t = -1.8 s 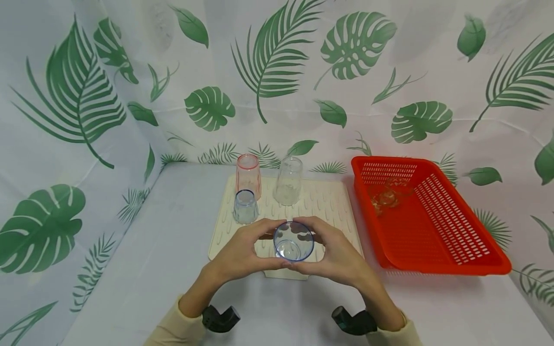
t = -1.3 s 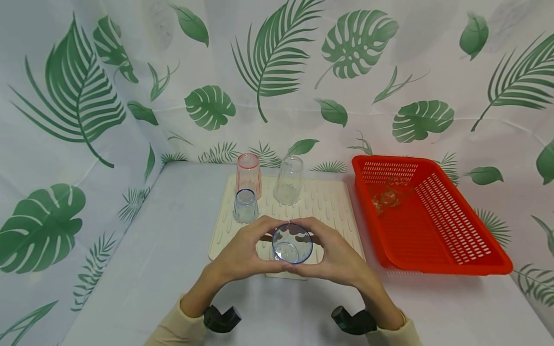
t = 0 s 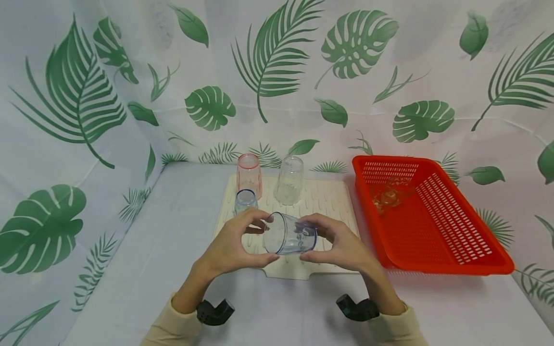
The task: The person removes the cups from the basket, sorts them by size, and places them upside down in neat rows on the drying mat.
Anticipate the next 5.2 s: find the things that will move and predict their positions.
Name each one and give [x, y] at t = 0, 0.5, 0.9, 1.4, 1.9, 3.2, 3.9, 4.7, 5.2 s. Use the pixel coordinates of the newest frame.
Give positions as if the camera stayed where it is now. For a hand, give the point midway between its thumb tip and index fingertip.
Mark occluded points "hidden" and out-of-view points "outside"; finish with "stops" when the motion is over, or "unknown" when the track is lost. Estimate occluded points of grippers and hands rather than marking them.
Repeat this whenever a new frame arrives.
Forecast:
small blue transparent cup: [290, 235] [296, 236] [295, 241] [290, 243] [292, 230] [290, 208] stops
left hand: [284, 237] [289, 240] [297, 249] [296, 249] [273, 242] [231, 245] [231, 248] unknown
right hand: [307, 239] [314, 235] [309, 234] [301, 234] [300, 223] [299, 203] [297, 203] [297, 201] [304, 195]

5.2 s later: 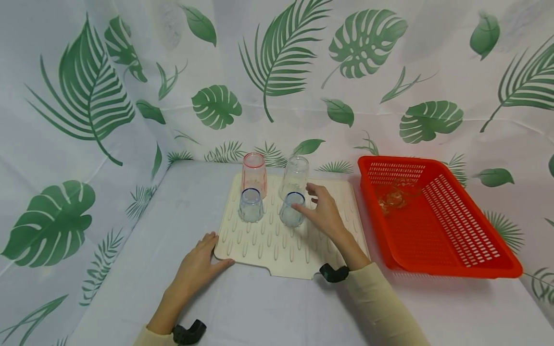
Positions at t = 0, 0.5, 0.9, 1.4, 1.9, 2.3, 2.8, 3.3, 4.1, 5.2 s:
right hand: [309, 194] [314, 187] [323, 178] [349, 169] [381, 167] [397, 167] [402, 178] [398, 188] [396, 194] [399, 205]

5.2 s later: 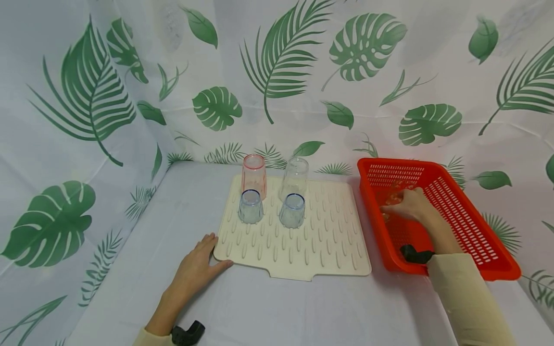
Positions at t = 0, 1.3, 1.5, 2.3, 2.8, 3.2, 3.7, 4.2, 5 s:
yellow-green transparent cup: [392, 203] [403, 191] [401, 190] [382, 192] [366, 197] [352, 206] [342, 214] [339, 217] [327, 224]
right hand: [399, 207] [416, 183] [414, 182] [392, 184] [375, 192] [362, 201] [351, 210] [348, 213] [334, 222]

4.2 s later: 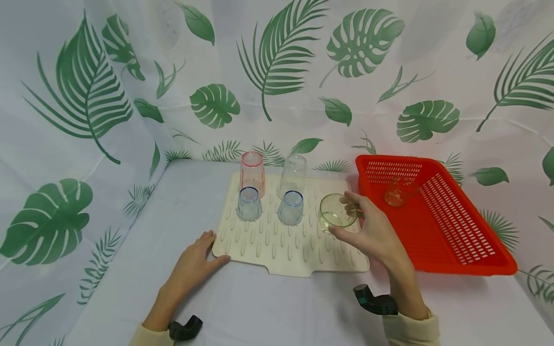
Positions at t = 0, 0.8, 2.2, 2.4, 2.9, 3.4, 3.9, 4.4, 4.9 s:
yellow-green transparent cup: [337, 213] [325, 220] [293, 241] [293, 242] [288, 239] [285, 238] [283, 236] [295, 235] [292, 246]
left hand: [232, 243] [263, 227] [299, 241] [299, 241] [297, 240] [292, 236] [289, 235] [288, 240] [299, 260]
right hand: [345, 210] [332, 219] [302, 241] [300, 241] [299, 239] [286, 246] [295, 246] [311, 232] [300, 238]

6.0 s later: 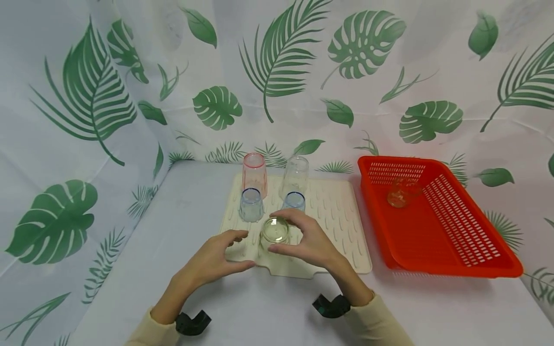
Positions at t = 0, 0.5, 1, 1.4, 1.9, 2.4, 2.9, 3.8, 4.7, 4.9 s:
yellow-green transparent cup: [274, 235] [263, 230] [252, 228] [248, 228] stops
left hand: [262, 247] [239, 244] [234, 244] [234, 246] unknown
right hand: [279, 231] [268, 225] [257, 222] [254, 221] [254, 220] [255, 220] [259, 215] [282, 196] [329, 172] [341, 168]

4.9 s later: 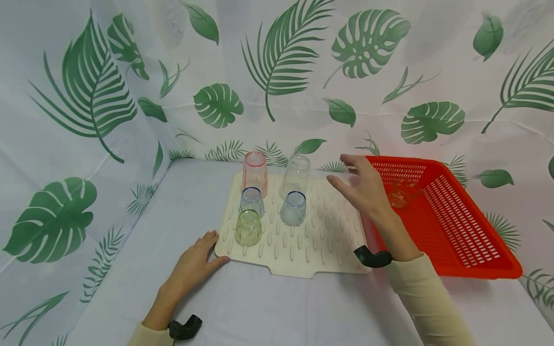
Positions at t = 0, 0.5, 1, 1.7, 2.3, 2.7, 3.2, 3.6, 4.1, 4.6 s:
clear colorless cup: [402, 192] [402, 192] [402, 192] [402, 192] [402, 192] [402, 192] [403, 192] [405, 193] [406, 183] [405, 168]
right hand: [344, 168] [375, 160] [402, 160] [420, 171] [423, 178] [418, 186] [415, 193] [418, 189] [421, 178] [419, 163]

